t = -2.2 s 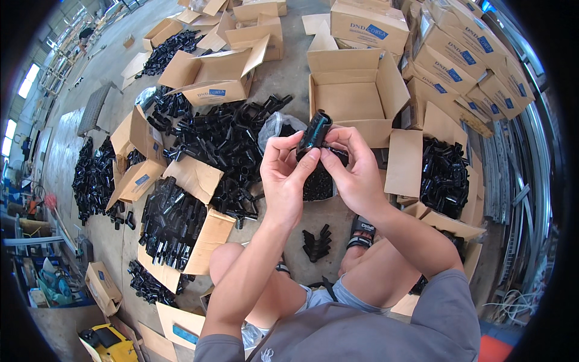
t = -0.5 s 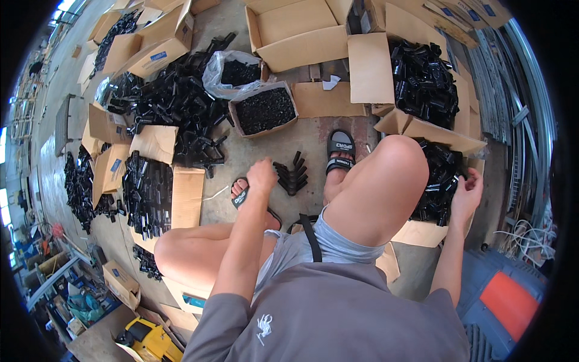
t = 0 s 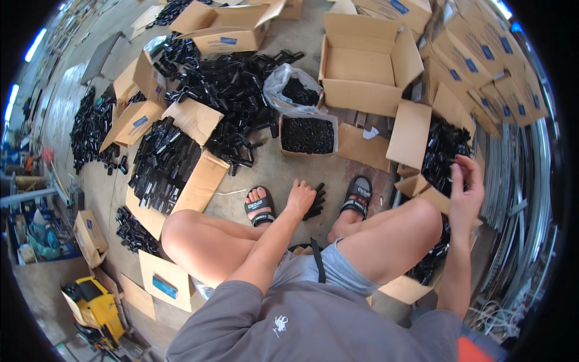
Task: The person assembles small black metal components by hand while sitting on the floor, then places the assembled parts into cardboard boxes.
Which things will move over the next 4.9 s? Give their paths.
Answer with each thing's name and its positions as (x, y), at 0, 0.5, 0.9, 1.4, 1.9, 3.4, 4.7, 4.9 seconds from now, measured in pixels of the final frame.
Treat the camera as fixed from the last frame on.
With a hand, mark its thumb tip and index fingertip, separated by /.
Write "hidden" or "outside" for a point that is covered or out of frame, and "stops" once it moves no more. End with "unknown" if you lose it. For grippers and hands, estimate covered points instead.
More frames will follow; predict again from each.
black metal pipe joint half: (310, 190) (310, 190) (305, 188) (299, 186) (295, 179) (334, 90) (336, 94) (261, 48)
black metal pipe joint half: hidden hidden (266, 140) (273, 138) (328, 140) (356, 84) (359, 89) (275, 32)
left hand: (309, 198)/(310, 196) (312, 196)/(313, 191) (303, 195)/(301, 186) (301, 196)/(301, 192) (291, 187)/(295, 186) (331, 82)/(337, 81) (347, 118)/(347, 98) (282, 59)/(282, 53)
right hand: (456, 166)/(458, 159) (286, 139)/(287, 134) (263, 151)/(263, 147) (285, 141)/(291, 133) (338, 135)/(341, 128) (361, 91)/(373, 82) (375, 88)/(367, 75) (350, 71)/(344, 74)

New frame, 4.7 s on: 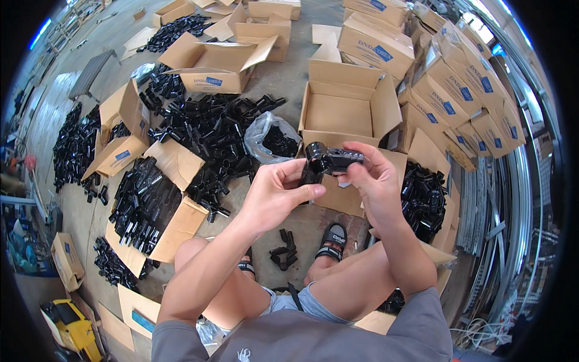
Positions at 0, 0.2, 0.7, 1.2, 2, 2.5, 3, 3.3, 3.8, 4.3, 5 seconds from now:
black metal pipe joint half: (315, 166) (246, 115) (259, 118) (279, 125) (295, 131) (315, 159) (315, 162) (316, 159) (317, 170) (314, 162) (311, 160)
black metal pipe joint half: (337, 160) (261, 99) (271, 104) (295, 109) (314, 121) (335, 152) (334, 155) (334, 151) (336, 164) (332, 155) (326, 152)
small black nut: hidden hidden hidden hidden (360, 109) (353, 143) (346, 152) hidden hidden hidden hidden
left hand: (324, 191)/(325, 169) (266, 130)/(266, 122) (271, 135)/(259, 117) (291, 144)/(276, 126) (300, 153)/(290, 126) (318, 183)/(314, 147) (320, 183)/(315, 146) (320, 181)/(313, 149) (321, 187)/(322, 146) (321, 173)/(325, 144) (303, 154)/(310, 136)
right hand: (352, 161)/(346, 144) (329, 132)/(323, 133) (276, 154)/(280, 152) (286, 155)/(288, 153) (368, 113)/(369, 108) (360, 148)/(363, 148) (355, 157)/(359, 155) (350, 162)/(352, 152) (347, 172)/(342, 156) (338, 162)/(338, 141) (333, 166)/(334, 138)

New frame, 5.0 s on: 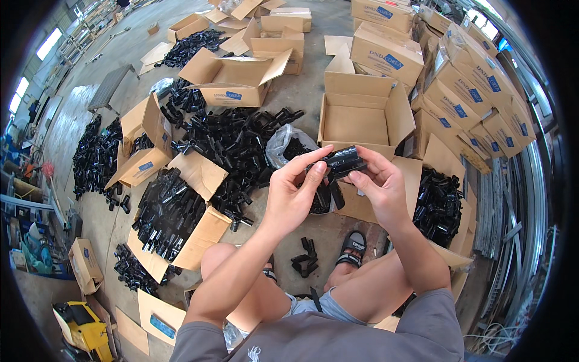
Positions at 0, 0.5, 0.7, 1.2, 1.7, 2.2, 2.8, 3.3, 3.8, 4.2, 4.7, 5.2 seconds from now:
black metal pipe joint half: (331, 169) (333, 177) (333, 178) (341, 175) (336, 177) (332, 178) (315, 157) (307, 160) (298, 152) (311, 154) (318, 162) (322, 162)
black metal pipe joint half: (345, 162) (348, 168) (350, 168) (351, 166) (347, 165) (343, 166) (318, 143) (310, 142) (299, 136) (314, 138) (322, 145) (327, 151)
small black bolt: hidden hidden hidden hidden hidden hidden hidden hidden hidden (351, 151) (340, 163) (329, 164)
left hand: (324, 164)/(330, 148) (328, 174)/(335, 153) (328, 176)/(335, 154) (326, 177)/(333, 157) (337, 178)/(335, 157) (335, 175)/(335, 158) (316, 148)/(316, 141) (310, 150)/(308, 138) (298, 146)/(297, 135) (310, 150)/(309, 138) (316, 158)/(311, 143) (319, 166)/(313, 149)
right hand: (351, 174)/(351, 149) (349, 183)/(352, 149) (349, 187)/(351, 150) (350, 178)/(352, 149) (353, 169)/(352, 147) (349, 171)/(347, 151) (316, 183)/(317, 177) (306, 198)/(317, 196) (313, 167)/(311, 168) (356, 150)/(349, 149) (345, 166)/(344, 157) (332, 169)/(332, 162)

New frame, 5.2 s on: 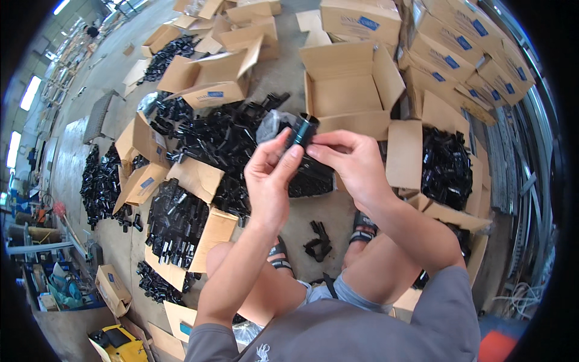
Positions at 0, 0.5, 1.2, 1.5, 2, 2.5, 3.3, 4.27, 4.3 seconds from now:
black metal pipe joint half: (299, 145) (308, 148) (309, 147) (305, 147) (307, 146) (305, 149) (309, 143) (309, 148) (311, 148)
black metal pipe joint half: (303, 131) (310, 131) (312, 130) (308, 130) (310, 129) (309, 132) (313, 129) (316, 132) (319, 130)
left hand: (296, 150)/(288, 132) (306, 151)/(298, 130) (309, 150)/(301, 130) (308, 151)/(299, 130) (308, 151)/(300, 130) (309, 152)/(301, 132) (310, 151)/(300, 131) (320, 161)/(307, 139) (322, 164)/(313, 146)
right hand: (312, 150)/(312, 143) (321, 149)/(316, 141) (324, 141)/(321, 136) (321, 145)/(316, 138) (323, 141)/(318, 138) (320, 142)/(315, 139) (317, 144)/(315, 138) (329, 127)/(322, 120) (330, 125)/(323, 118)

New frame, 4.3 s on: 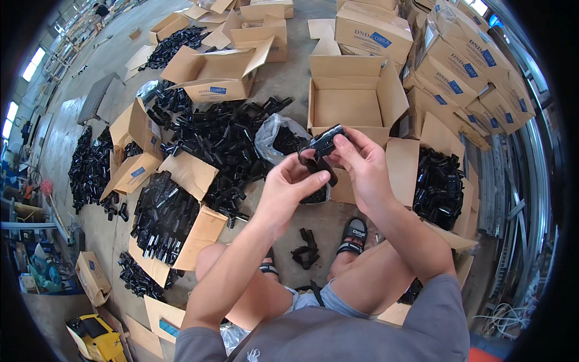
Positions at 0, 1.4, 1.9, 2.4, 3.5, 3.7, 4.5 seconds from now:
black metal pipe joint half: (317, 157) (284, 148) (288, 151) (286, 150) (326, 176) (310, 178) (308, 181)
black metal pipe joint half: (327, 141) (293, 142) (295, 145) (291, 145) (332, 175) (317, 176) (312, 179)
small black nut: hidden hidden hidden hidden (348, 162) (316, 159) hidden
left hand: (326, 175)/(318, 156) (282, 163)/(273, 141) (287, 165)/(273, 139) (283, 163)/(270, 146) (305, 189)/(303, 179) (299, 194)/(297, 183) (305, 190)/(303, 179)
right hand: (339, 138)/(331, 129) (298, 153)/(300, 152) (296, 147)/(298, 146) (306, 142)/(308, 142) (345, 162)/(344, 157) (324, 166)/(322, 159) (317, 181)/(316, 177)

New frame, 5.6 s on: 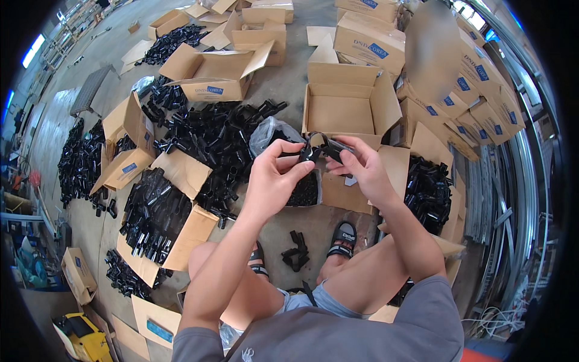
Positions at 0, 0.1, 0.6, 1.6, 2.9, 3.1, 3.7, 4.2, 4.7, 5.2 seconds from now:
black metal pipe joint half: (309, 153) (311, 151) (316, 161) (321, 169) (271, 119) (274, 116) (274, 115) (295, 137) (305, 140) (305, 137)
black metal pipe joint half: (333, 148) (335, 147) (343, 148) (341, 152) (280, 90) (284, 88) (284, 87) (310, 112) (324, 118) (328, 120)
left hand: (312, 169)/(304, 151) (312, 163)/(305, 149) (302, 156)/(304, 149) (310, 171)/(311, 166) (261, 128)/(265, 117) (265, 126)/(268, 115) (263, 128)/(264, 118) (287, 144)/(281, 132) (299, 147)/(291, 134) (302, 150)/(295, 136)
right hand: (345, 149)/(342, 135) (344, 151)/(335, 142) (351, 157)/(348, 137) (351, 155)/(348, 139) (299, 195)/(298, 187) (307, 195)/(308, 193) (306, 147)/(304, 140) (316, 138)/(315, 130) (319, 139)/(317, 132) (321, 142)/(319, 136)

